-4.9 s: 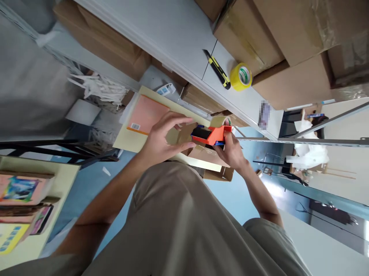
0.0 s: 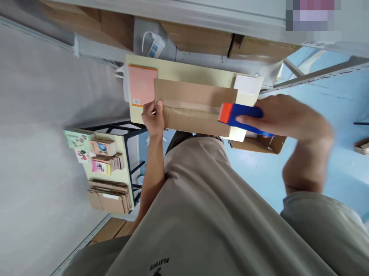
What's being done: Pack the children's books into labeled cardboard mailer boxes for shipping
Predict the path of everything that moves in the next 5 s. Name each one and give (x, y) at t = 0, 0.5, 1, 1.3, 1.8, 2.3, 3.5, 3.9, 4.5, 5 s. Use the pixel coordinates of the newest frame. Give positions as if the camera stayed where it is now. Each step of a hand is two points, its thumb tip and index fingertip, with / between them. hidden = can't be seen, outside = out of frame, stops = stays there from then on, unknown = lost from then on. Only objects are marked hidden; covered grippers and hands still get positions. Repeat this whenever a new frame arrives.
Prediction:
orange and blue tape dispenser: (239, 116) (263, 119) (245, 118) (247, 123) outside outside stops
brown cardboard mailer box: (195, 107) (189, 108) (192, 109) (194, 110) (197, 111) (197, 111) (189, 87) (192, 107) (181, 85) (182, 95)
right hand: (227, 119)/(243, 124) (258, 120)/(275, 127) (240, 120)/(246, 122) (248, 125)/(254, 129) outside (242, 53)/(265, 12) (216, 129)/(219, 127) (224, 115)/(223, 112) (237, 113)/(225, 109) (223, 109)/(227, 98)

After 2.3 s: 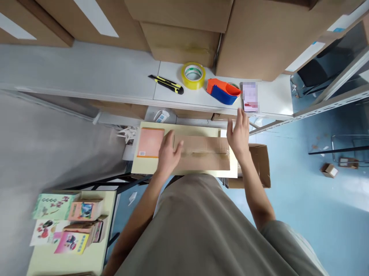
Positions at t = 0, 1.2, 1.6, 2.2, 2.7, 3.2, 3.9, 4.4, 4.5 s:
brown cardboard mailer box: (202, 153) (194, 139) (194, 153) (191, 138) (191, 144) stops
thin orange book: (150, 143) (150, 143) (150, 143) (150, 143) (150, 143) (150, 143) (154, 144) (133, 143) (135, 139)
left hand: (184, 141)/(177, 131) (169, 165)/(168, 161) (169, 150)/(171, 150) (147, 148)/(160, 150) (153, 151)/(156, 149) (134, 150)/(134, 147) (141, 150)/(144, 148) (127, 144)/(130, 144) (125, 137)/(132, 139)
right hand: (228, 122)/(233, 108) (217, 166)/(219, 164) (220, 155)/(218, 154) (231, 151)/(221, 150) (223, 149)/(222, 142) (126, 164)/(129, 155) (159, 149)/(160, 147) (125, 158)/(132, 155) (125, 160)/(132, 154)

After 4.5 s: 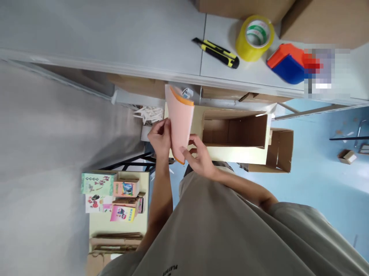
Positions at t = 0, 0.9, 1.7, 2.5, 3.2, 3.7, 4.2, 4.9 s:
brown cardboard mailer box: (234, 129) (234, 129) (234, 129) (234, 129) (230, 132) (227, 128) stops
thin orange book: (180, 123) (264, 110) (227, 134) (235, 132) (235, 132) (235, 132) hidden hidden
left hand: (165, 120)/(169, 122) (245, 114)/(233, 111) (222, 134)/(224, 132) (195, 134)/(195, 125) (203, 147)/(198, 135) (216, 142)/(205, 129) (210, 132)/(210, 119) (205, 128)/(207, 125)
right hand: (178, 147)/(182, 141) (275, 137)/(276, 121) (238, 133)/(231, 131) (273, 135)/(268, 131) (258, 147)/(258, 134) (243, 142)/(243, 134) (251, 133)/(254, 118) (250, 132)/(246, 129)

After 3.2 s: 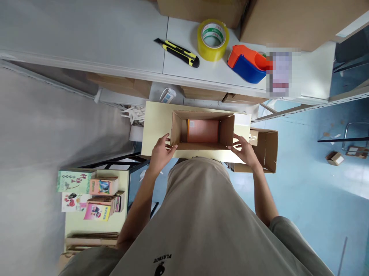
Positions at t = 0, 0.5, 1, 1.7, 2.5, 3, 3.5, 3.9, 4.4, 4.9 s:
orange and blue tape dispenser: (248, 64) (248, 64) (248, 64) (248, 64) (248, 64) (246, 66) (201, 119) (184, 137) (180, 142) (179, 130)
left hand: (175, 145)/(171, 134) (190, 142)/(181, 129) (183, 131)/(183, 119) (180, 127)/(182, 125) (185, 116)/(190, 112) (220, 98)/(228, 92) (195, 137)/(195, 136) (162, 134)/(167, 126) (171, 134)/(172, 137) (172, 125)/(172, 131)
right hand: (227, 146)/(230, 134) (217, 142)/(219, 134) (225, 133)/(228, 118) (225, 132)/(223, 129) (234, 117)/(233, 109) (242, 73)/(246, 69) (194, 132)/(203, 126) (180, 149)/(194, 142) (176, 150)/(191, 145) (171, 133)/(194, 135)

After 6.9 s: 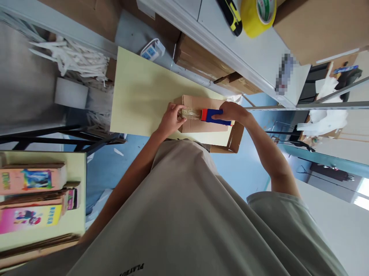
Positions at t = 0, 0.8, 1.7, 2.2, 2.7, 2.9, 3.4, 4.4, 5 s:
orange and blue tape dispenser: (215, 117) (225, 118) (236, 116) (230, 118) (232, 121) (251, 107) (274, 53) (272, 60) (272, 60)
brown cardboard mailer box: (201, 114) (201, 114) (192, 112) (193, 112) (194, 112) (226, 117) (226, 117) (215, 112) (206, 117)
left hand: (184, 120)/(185, 109) (181, 108)/(175, 108) (171, 107)/(168, 107) unknown
right hand: (210, 118)/(221, 118) (224, 121)/(227, 117) (234, 118)/(236, 114) (231, 118)/(233, 116) (231, 123)/(233, 124) (251, 111)/(249, 111) (273, 63)/(279, 41) (228, 120)/(224, 115) (218, 133)/(216, 129)

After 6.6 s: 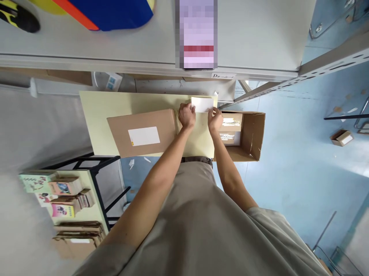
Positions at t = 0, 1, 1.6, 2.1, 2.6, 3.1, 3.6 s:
white shipping label: (202, 105) (224, 105) (227, 117) (167, 144) (116, 155) (69, 162) (26, 179)
left hand: (193, 107)/(195, 106) (212, 116)/(215, 101) (216, 114)/(214, 103) (161, 139)/(176, 137) (108, 150)/(124, 143) (85, 165)/(91, 165) (66, 174)/(81, 170)
right hand: (210, 109)/(210, 108) (231, 100)/(228, 107) (235, 117)/(228, 120) (178, 157)/(176, 158) (140, 143)/(154, 145) (110, 142)/(124, 147) (83, 162)/(106, 152)

